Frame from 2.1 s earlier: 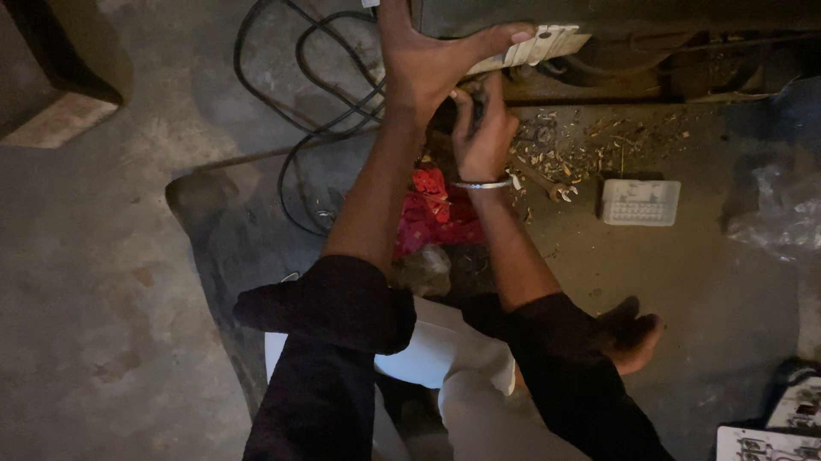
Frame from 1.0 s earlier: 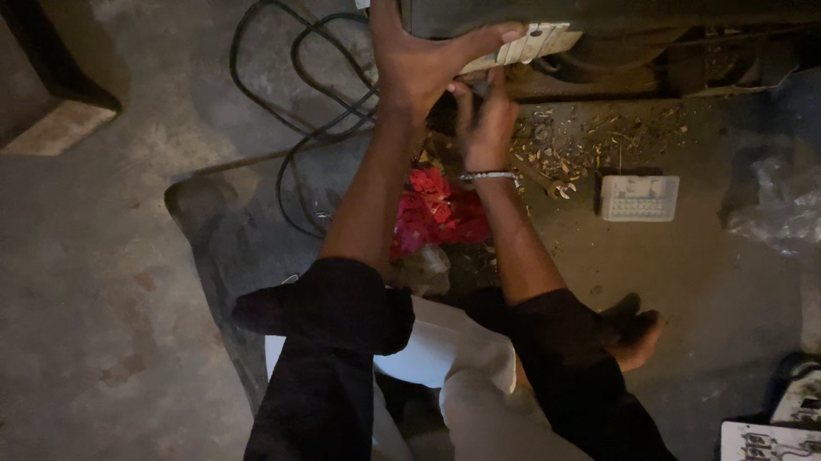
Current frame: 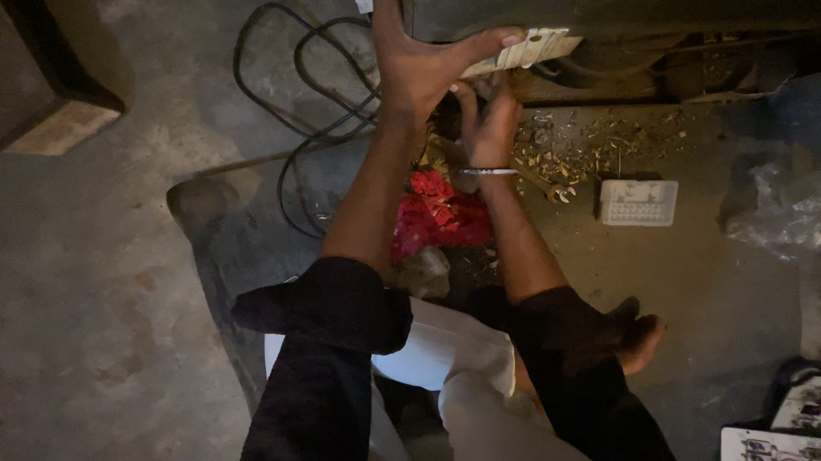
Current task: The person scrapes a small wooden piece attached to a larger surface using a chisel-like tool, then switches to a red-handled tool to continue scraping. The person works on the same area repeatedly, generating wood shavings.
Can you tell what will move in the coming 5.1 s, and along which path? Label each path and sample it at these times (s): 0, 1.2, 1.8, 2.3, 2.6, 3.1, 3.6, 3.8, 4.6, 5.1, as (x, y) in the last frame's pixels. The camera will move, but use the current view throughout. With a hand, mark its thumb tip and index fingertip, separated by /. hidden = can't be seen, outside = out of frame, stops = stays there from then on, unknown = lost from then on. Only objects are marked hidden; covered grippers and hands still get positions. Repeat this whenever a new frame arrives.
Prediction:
small dark scraping tool: (478, 93) (441, 122) (442, 124) (438, 134) (438, 136) (434, 139) (433, 139) (442, 134) (436, 143) (432, 137)
right hand: (458, 86)/(488, 60) (443, 110)/(441, 101) (450, 119)/(444, 110) (449, 133)/(445, 120) (450, 133)/(443, 123) (448, 140)/(441, 125) (447, 136)/(436, 128) (452, 132)/(445, 122) (453, 149)/(444, 137) (447, 139)/(437, 133)

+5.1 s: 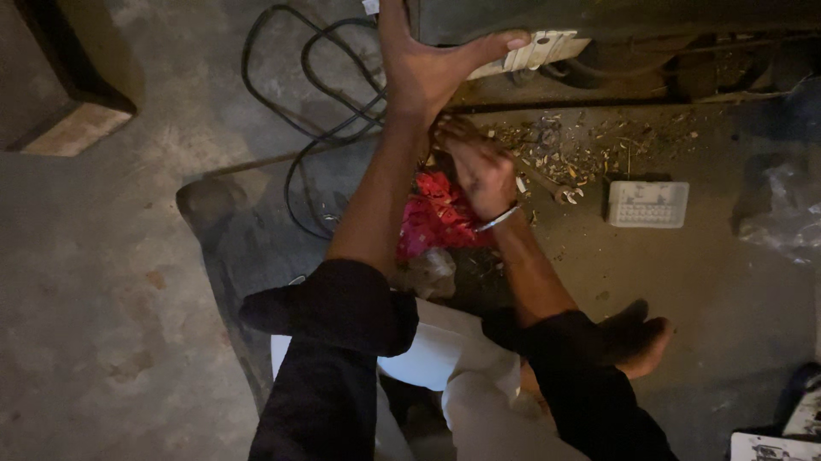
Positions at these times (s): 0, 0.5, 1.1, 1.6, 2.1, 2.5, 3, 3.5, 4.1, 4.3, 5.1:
small dark scraping tool: (440, 138) (508, 120) (480, 114) (496, 101) (500, 97) (491, 99) (461, 119) (492, 97) (473, 109) (485, 113) (484, 131)
right hand: (455, 140)/(445, 135) (513, 103)/(512, 98) (486, 108)/(478, 96) (500, 86)/(494, 92) (503, 81)/(500, 85) (507, 90)/(503, 89) (477, 124)/(468, 107) (490, 85)/(488, 82) (481, 94)/(479, 87) (491, 100)/(490, 93) (500, 129)/(493, 117)

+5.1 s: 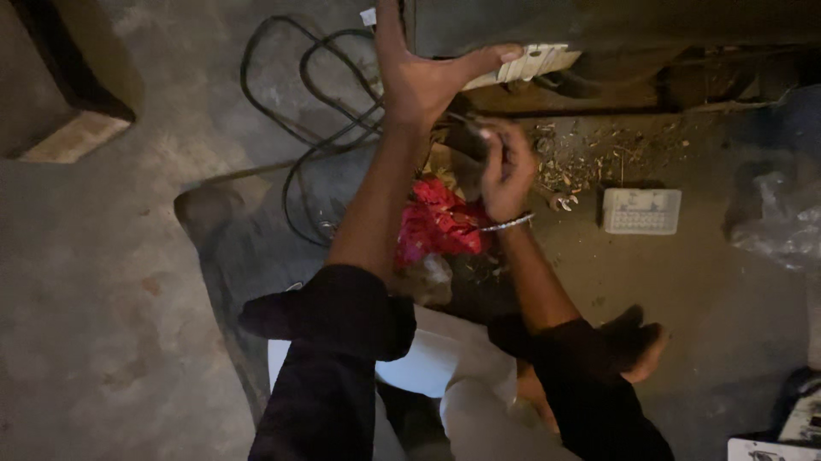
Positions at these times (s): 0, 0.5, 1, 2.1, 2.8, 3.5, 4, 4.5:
small dark scraping tool: (477, 134) (464, 131) (453, 128) (472, 128) (474, 126) (459, 134) (434, 135) (477, 129)
right hand: (494, 133)/(487, 121) (482, 128)/(474, 121) (469, 124)/(464, 116) (484, 121)/(481, 113) (485, 117)/(488, 109) (477, 124)/(474, 118) (430, 163)/(417, 148) (490, 126)/(495, 116)

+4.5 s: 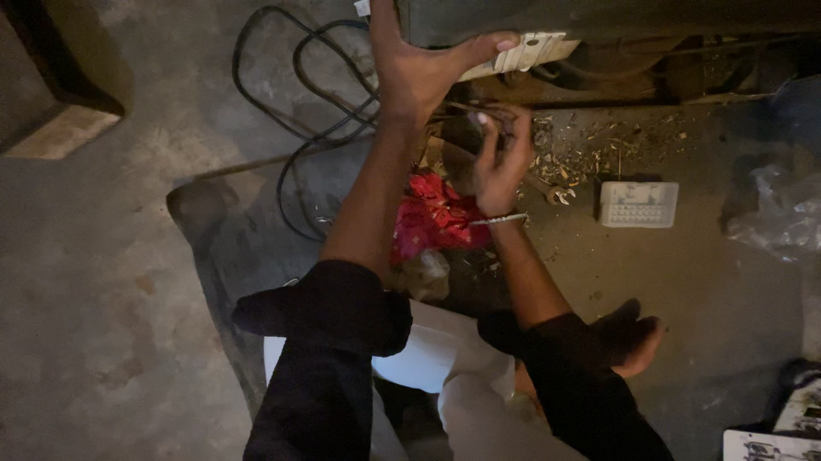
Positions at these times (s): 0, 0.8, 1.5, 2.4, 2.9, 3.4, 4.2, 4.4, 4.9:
small dark scraping tool: (475, 123) (459, 121) (453, 137) (505, 115) (472, 111) (471, 114) (473, 111) (455, 122) (511, 97)
right hand: (488, 120)/(492, 110) (473, 114)/(473, 108) (466, 128)/(469, 120) (514, 100)/(513, 89) (484, 110)/(469, 90) (479, 107)/(475, 96) (483, 110)/(478, 94) (468, 123)/(462, 106) (512, 84)/(517, 74)

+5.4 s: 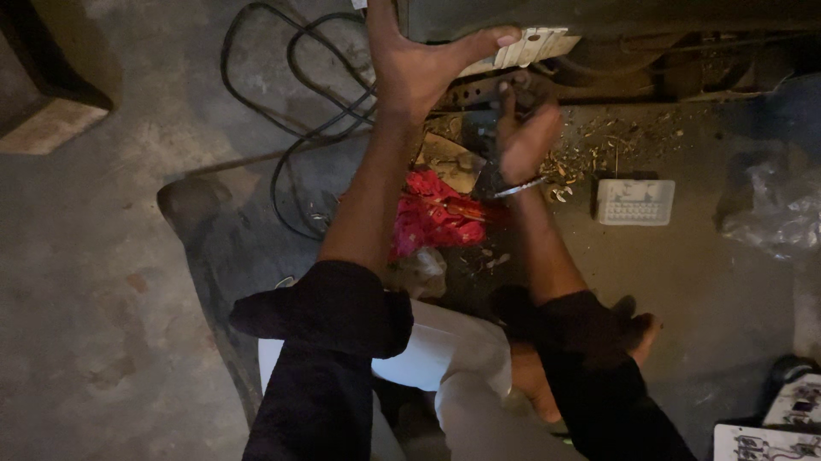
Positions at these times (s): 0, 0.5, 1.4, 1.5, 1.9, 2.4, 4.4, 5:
small dark scraping tool: (511, 97) (507, 92) (493, 84) (493, 86) (495, 81) (501, 84) (454, 118) (468, 103)
right hand: (505, 86)/(519, 87) (498, 82)/(508, 82) (482, 87)/(497, 73) (481, 85)/(487, 70) (483, 86)/(487, 66) (485, 72)/(488, 71) (461, 115)/(455, 100) (472, 89)/(478, 69)

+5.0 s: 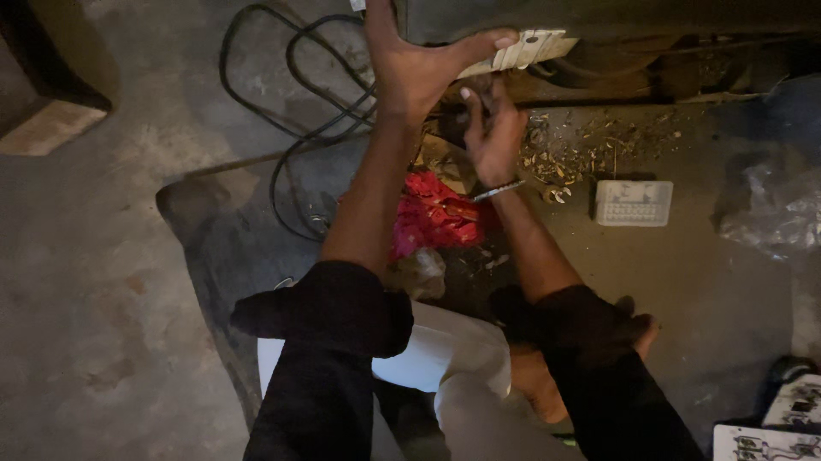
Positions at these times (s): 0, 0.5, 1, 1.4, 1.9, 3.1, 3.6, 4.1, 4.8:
small dark scraping tool: (466, 104) (475, 103) (458, 107) (481, 96) (447, 112) (464, 100) (469, 100) (457, 107) (459, 129)
right hand: (470, 89)/(476, 69) (478, 90)/(479, 74) (464, 103)/(457, 90) (479, 91)/(474, 83) (458, 124)/(448, 101) (467, 97)/(462, 88) (469, 92)/(467, 79) (457, 106)/(457, 97) (458, 119)/(459, 114)

